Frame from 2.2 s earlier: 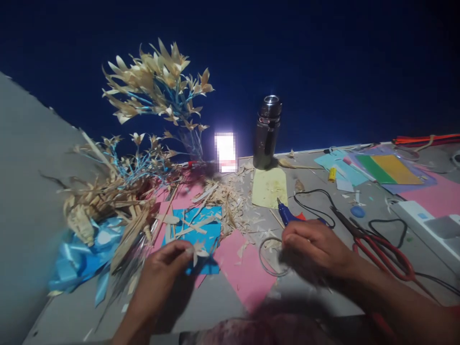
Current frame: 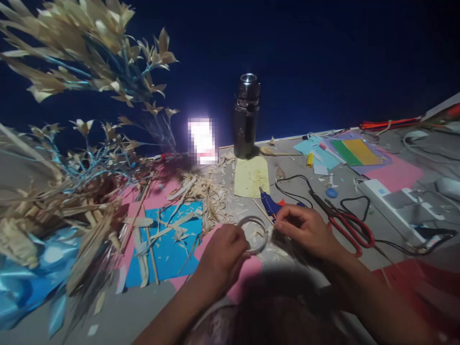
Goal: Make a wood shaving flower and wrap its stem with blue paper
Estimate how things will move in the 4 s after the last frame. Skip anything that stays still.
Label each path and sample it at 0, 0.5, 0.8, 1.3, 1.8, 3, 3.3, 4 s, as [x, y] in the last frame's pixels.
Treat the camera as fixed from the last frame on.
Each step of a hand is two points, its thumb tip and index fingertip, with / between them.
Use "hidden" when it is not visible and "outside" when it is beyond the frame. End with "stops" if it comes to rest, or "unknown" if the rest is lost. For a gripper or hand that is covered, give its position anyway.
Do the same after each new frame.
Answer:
white tape roll: [252, 235] [240, 239] [243, 228] [249, 213] [242, 211] [247, 218] [256, 236] [260, 219]
left hand: [245, 248]/[248, 257] [227, 235]/[232, 246] [211, 231]/[214, 230] [218, 232]/[223, 257] [229, 225]/[227, 213] [240, 224]/[228, 229] [246, 234]/[235, 240] [239, 224]/[224, 234]
right hand: [272, 222]/[278, 229] [251, 228]/[244, 230] [250, 216]/[251, 227] [254, 209]/[249, 214] [251, 210]/[249, 217] [262, 216]/[255, 201] [254, 220]/[242, 208] [309, 244]/[310, 240]

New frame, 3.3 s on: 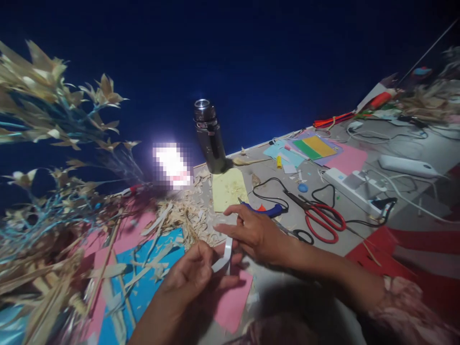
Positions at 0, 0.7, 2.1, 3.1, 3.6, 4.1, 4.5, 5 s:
white tape roll: [230, 255] [234, 236] [241, 236] [178, 235] [227, 261] [248, 255] [238, 259] [238, 259]
small black-handled scissors: [295, 235] [290, 234] [257, 268] [295, 245] stops
short strip of white tape: hidden hidden hidden hidden hidden [202, 257] [214, 247] [211, 244]
left hand: [218, 257]/[210, 266] [211, 247]/[200, 262] [222, 254]/[212, 265] [188, 255]/[183, 272] unknown
right hand: [234, 236]/[220, 228] [294, 244]/[294, 241] [259, 288]/[271, 291] [307, 255]/[309, 253] [253, 278]/[247, 256] [262, 271]/[267, 273] [222, 253]/[217, 236] [230, 246]/[222, 252]

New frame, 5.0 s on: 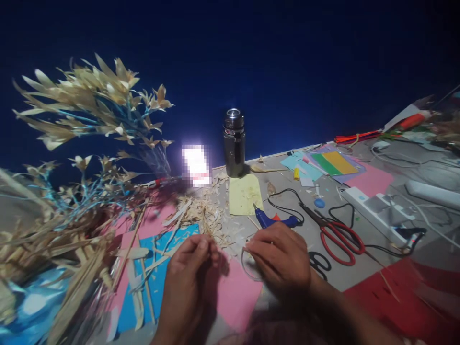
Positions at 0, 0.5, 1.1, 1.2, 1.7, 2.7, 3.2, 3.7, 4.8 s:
short strip of white tape: [234, 242] [232, 238] [230, 246] [228, 245] [231, 244] [229, 252] [228, 250] [228, 250] [222, 256]
left hand: [219, 241]/[217, 247] [225, 234]/[219, 246] [230, 245]/[228, 249] [230, 247]/[228, 248] [231, 246]/[230, 248] [229, 250]/[229, 260] [228, 251]/[229, 263] [226, 252]/[228, 263] [224, 255]/[226, 261]
right hand: [253, 247]/[246, 251] [247, 236]/[238, 235] [235, 242]/[233, 253] [235, 244]/[234, 254] [234, 242]/[236, 250] [233, 247]/[239, 258] [235, 244]/[239, 260] [236, 246]/[237, 264] [227, 255]/[233, 263]

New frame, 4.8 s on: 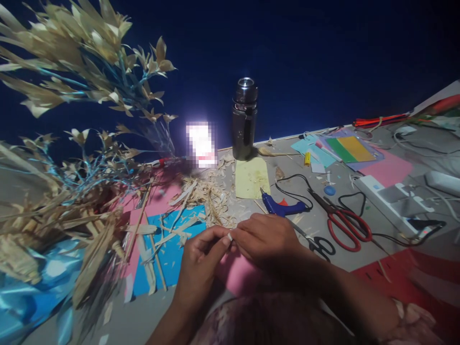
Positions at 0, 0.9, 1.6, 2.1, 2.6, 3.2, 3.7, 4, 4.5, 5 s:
left hand: [232, 237]/[234, 243] [228, 239]/[226, 251] [230, 238]/[231, 255] [231, 237]/[233, 250] [230, 238]/[231, 245] [231, 239]/[230, 247] [229, 240]/[231, 250] [230, 239]/[231, 251] [230, 238]/[228, 248] [233, 241]/[235, 252]
right hand: [236, 237]/[241, 245] [238, 236]/[228, 244] [241, 239]/[245, 252] [243, 234]/[239, 248] [241, 231]/[240, 247] [238, 234]/[240, 250] [238, 236]/[240, 252] [240, 236]/[239, 249] [243, 228]/[239, 236] [247, 236]/[249, 253]

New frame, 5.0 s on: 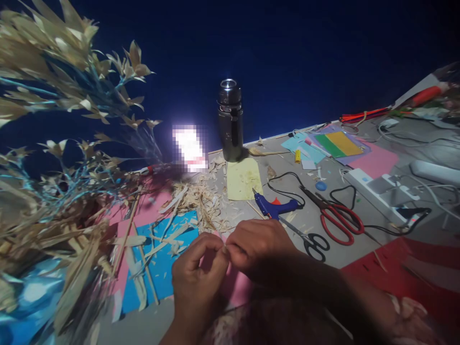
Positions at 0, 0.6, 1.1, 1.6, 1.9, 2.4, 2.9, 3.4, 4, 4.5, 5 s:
left hand: [223, 247]/[225, 258] [225, 248]/[228, 259] [223, 247]/[226, 259] [223, 240]/[222, 246] [223, 242]/[220, 251] [226, 244]/[221, 254] [228, 250]/[223, 258] [227, 248]/[224, 258] [230, 251]/[226, 260] [230, 249]/[227, 259] [220, 245]/[218, 255]
right hand: [237, 241]/[240, 258] [236, 241]/[237, 254] [238, 241]/[236, 254] [230, 236]/[232, 250] [230, 239]/[232, 255] [234, 243]/[230, 252] [235, 241]/[234, 252] [233, 240]/[233, 253] [234, 244]/[237, 254] [232, 248]/[232, 259] [235, 246]/[236, 248]

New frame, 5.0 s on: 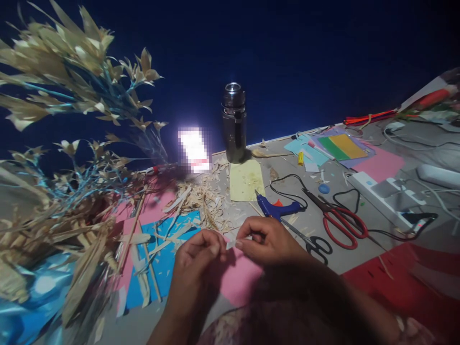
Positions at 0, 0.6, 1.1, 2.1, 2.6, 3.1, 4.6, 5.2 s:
short strip of white tape: [230, 244] [226, 236] [218, 230] [226, 235] [226, 236] stops
left hand: [222, 244]/[220, 254] [223, 234]/[219, 243] [223, 230]/[221, 232] [221, 232]/[222, 239] [220, 232]/[221, 240] stops
right hand: [236, 245]/[238, 248] [227, 241]/[226, 241] [218, 228]/[219, 227] [212, 226]/[220, 229] [211, 229]/[220, 230] [209, 229]/[219, 230] [211, 232]/[220, 231] [211, 233]/[220, 231]

